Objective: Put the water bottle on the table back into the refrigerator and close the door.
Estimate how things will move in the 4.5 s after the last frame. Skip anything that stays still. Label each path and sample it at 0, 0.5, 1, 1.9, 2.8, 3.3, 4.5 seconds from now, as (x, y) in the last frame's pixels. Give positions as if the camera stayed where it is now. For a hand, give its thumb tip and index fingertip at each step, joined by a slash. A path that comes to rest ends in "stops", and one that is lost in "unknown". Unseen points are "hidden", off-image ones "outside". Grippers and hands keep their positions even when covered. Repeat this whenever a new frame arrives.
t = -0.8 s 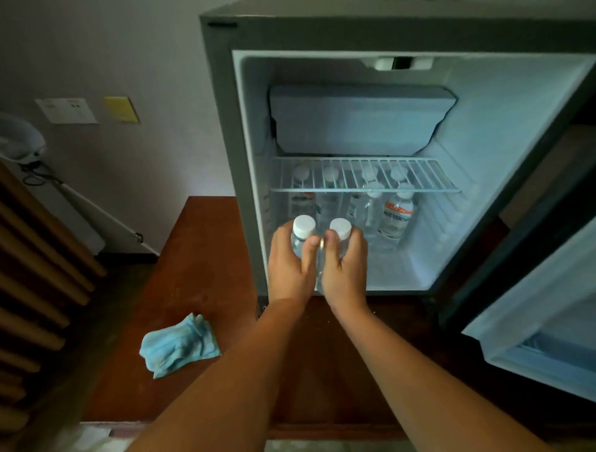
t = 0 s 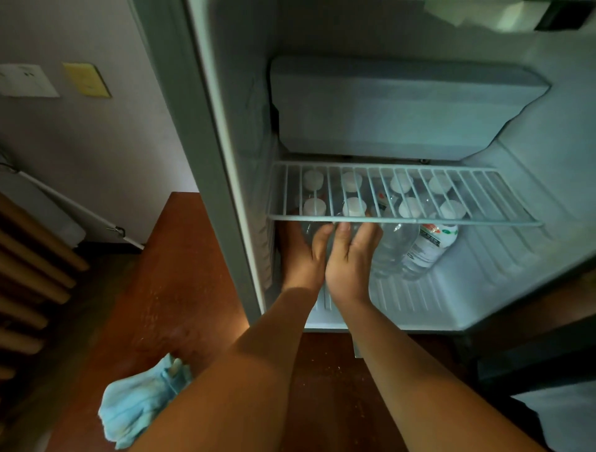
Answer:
mini fridge door: (551, 396) (551, 396) (551, 396) (551, 396) outside outside (391, 255)
left hand: (329, 216)/(298, 212) (324, 221)/(295, 212) (354, 297)/(324, 256) unknown
right hand: (343, 222)/(351, 214) (344, 220)/(359, 207) (404, 272)/(413, 236) unknown

